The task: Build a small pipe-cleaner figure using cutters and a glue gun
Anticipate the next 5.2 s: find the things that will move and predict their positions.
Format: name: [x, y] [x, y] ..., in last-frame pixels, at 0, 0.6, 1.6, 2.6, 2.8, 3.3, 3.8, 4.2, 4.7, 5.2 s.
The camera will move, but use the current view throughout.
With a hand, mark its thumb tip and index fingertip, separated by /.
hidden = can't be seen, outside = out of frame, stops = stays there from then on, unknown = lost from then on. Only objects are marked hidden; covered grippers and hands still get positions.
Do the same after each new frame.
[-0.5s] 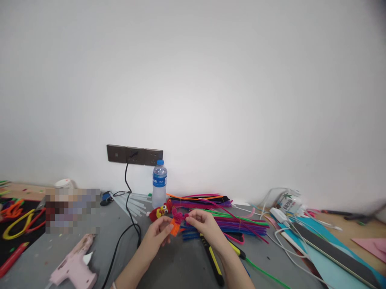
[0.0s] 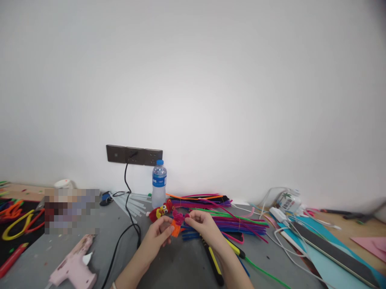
magenta and orange pipe-cleaner figure: [177, 222] [177, 223] [167, 213] [169, 215] [169, 215] [169, 215] stops
left hand: [174, 225]/[174, 224] [174, 225]/[173, 224] [166, 220]/[162, 213] [166, 223]/[165, 217] stops
right hand: [184, 217]/[190, 223] [183, 217]/[189, 223] [192, 207]/[194, 212] [176, 217]/[178, 223] stops

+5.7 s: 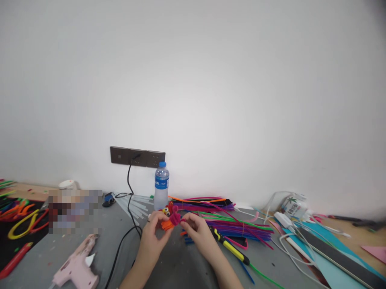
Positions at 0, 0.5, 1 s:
magenta and orange pipe-cleaner figure: [172, 221] [169, 214] [172, 220]
left hand: [170, 226]/[169, 222] [167, 218]/[164, 215] [169, 218]/[170, 223]
right hand: [179, 221]/[182, 227] [184, 217]/[186, 225] [184, 215]/[186, 218]

